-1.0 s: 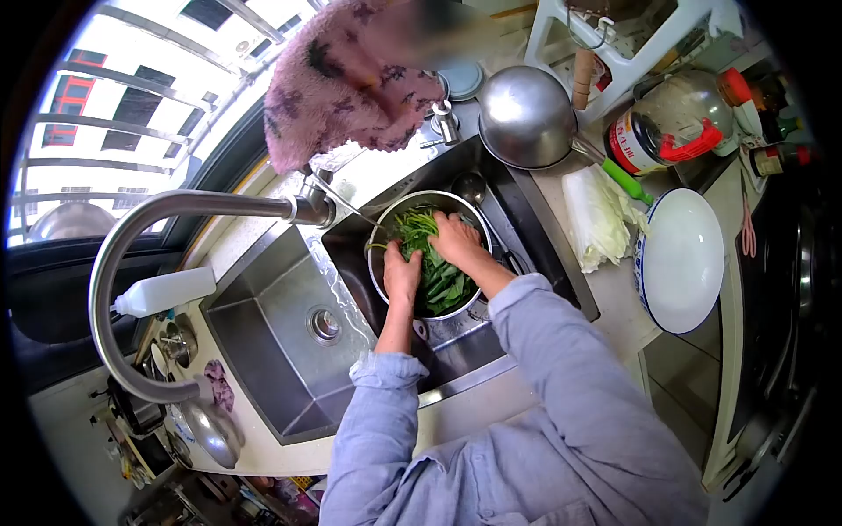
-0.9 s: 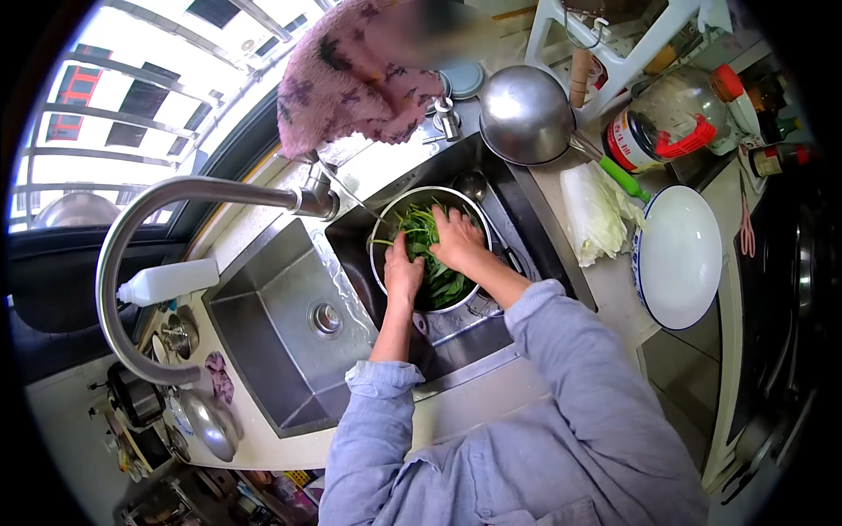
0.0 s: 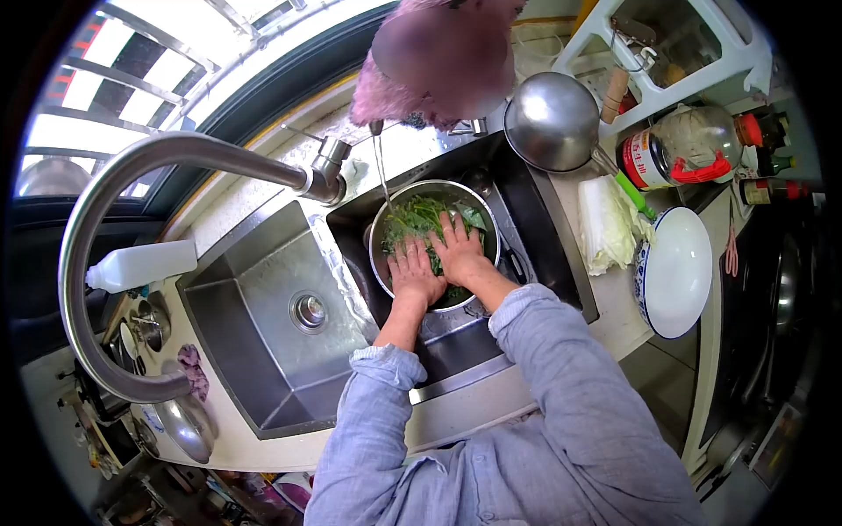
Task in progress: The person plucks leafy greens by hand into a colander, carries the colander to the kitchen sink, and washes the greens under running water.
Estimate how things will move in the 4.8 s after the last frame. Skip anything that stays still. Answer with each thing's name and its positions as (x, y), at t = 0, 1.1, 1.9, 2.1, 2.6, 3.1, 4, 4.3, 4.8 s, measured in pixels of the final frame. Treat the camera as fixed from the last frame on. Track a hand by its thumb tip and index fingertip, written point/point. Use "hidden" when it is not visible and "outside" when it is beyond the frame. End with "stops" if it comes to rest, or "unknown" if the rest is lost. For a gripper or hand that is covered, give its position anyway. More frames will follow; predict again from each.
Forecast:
round steel pot: (434, 246) (434, 246) (434, 246) (434, 246) (434, 246) (434, 246) (436, 244) (437, 261) (452, 254)
bunch of leafy greens: (432, 243) (432, 242) (432, 242) (433, 241) (443, 245) (434, 238) (440, 245) (445, 255) (460, 243)
left hand: (445, 275)/(416, 240) (437, 257)/(413, 228) (439, 264)/(419, 232) (438, 260)/(418, 229) (438, 232)/(418, 227) (443, 264)/(418, 228) (405, 242)/(402, 240) (421, 240)/(410, 242) (443, 229)/(441, 225)
right hand: (444, 271)/(432, 230) (440, 260)/(436, 222) (445, 265)/(434, 225) (442, 260)/(430, 222) (435, 216)/(439, 218) (446, 260)/(443, 219) (485, 266)/(480, 266) (491, 285)/(492, 263) (511, 296)/(519, 245)

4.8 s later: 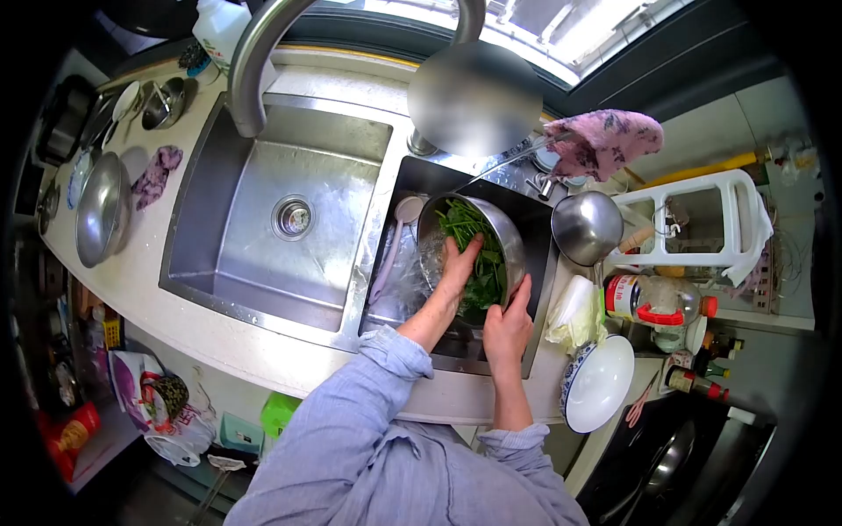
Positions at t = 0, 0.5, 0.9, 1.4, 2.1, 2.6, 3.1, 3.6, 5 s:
round steel pot: (471, 254) (465, 252) (445, 248) (446, 245) (448, 243) (456, 247) (447, 244) (445, 246) (398, 206)
bunch of leafy greens: (474, 254) (470, 250) (451, 249) (450, 242) (453, 244) (459, 244) (444, 242) (440, 242) (399, 203)
wooden-handled steel cleaver: hidden hidden hidden (452, 319) (479, 306) (534, 346) (505, 273) (499, 260) (410, 223)
left hand: (475, 234)/(466, 234) (460, 241)/(452, 228) (431, 248)/(426, 230) (443, 250)/(445, 213) (422, 225)/(430, 205) (438, 231)/(440, 215) (446, 277)/(449, 241) (429, 282)/(425, 280) (364, 261)/(365, 257)
right hand: (501, 307)/(530, 276) (506, 297)/(525, 269) (468, 291)/(462, 283) (464, 306)/(471, 296) (491, 343)/(492, 333) (556, 413)/(558, 384) (510, 310)/(509, 296) (494, 295)/(499, 280) (460, 303)/(453, 269)

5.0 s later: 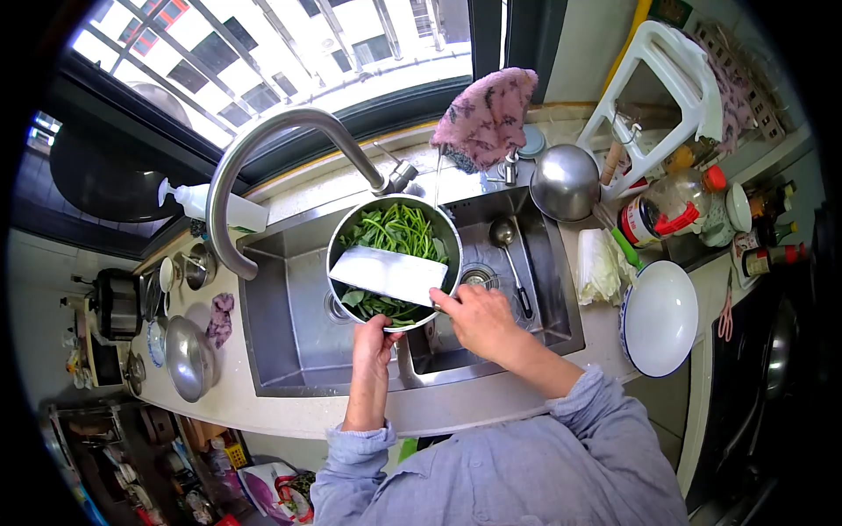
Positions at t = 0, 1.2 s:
round steel pot: (393, 263) (463, 268)
bunch of leafy greens: (392, 260) (458, 268)
wooden-handled steel cleaver: (392, 276) (493, 259)
left hand: (386, 316)/(389, 312) (459, 306)/(461, 308)
right hand: (459, 316)/(438, 293) (503, 300)/(513, 281)

